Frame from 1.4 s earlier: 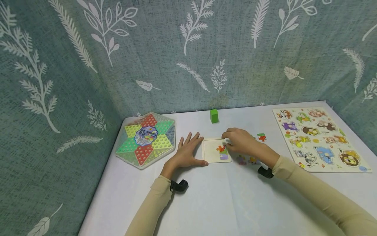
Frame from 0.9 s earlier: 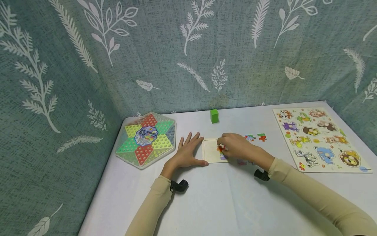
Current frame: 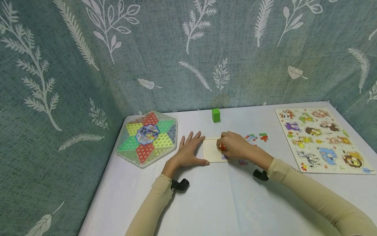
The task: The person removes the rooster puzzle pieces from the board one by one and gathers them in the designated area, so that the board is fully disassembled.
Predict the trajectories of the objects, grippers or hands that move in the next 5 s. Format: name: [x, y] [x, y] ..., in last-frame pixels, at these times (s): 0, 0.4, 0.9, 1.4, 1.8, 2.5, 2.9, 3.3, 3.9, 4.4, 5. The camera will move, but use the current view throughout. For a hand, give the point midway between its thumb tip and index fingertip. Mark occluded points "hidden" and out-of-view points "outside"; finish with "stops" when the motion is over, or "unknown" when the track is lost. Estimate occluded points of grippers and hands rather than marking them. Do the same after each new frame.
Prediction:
red and orange puzzle piece: [223, 148] [223, 148] [226, 148] [234, 148] [242, 147] [256, 145] [263, 146] [268, 146] [266, 148] hidden hidden
right hand: [215, 150] [216, 151] [219, 150] [227, 151] [234, 150] [247, 148] [254, 148] [258, 147] [257, 149] [251, 148] [232, 149]

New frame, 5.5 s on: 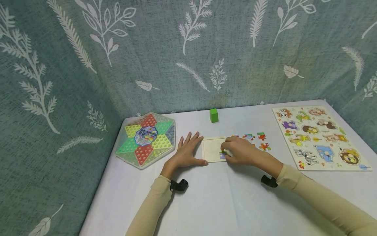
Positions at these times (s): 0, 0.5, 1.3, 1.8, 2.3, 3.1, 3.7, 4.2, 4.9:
purple and green puzzle piece: [223, 155] [223, 155] [222, 154] [223, 154] [229, 155] [245, 154] [257, 156] [267, 157] [271, 158]
right hand: [219, 154] [216, 156] [215, 156] [216, 155] [221, 155] [236, 156] [247, 156] [257, 158] [261, 159]

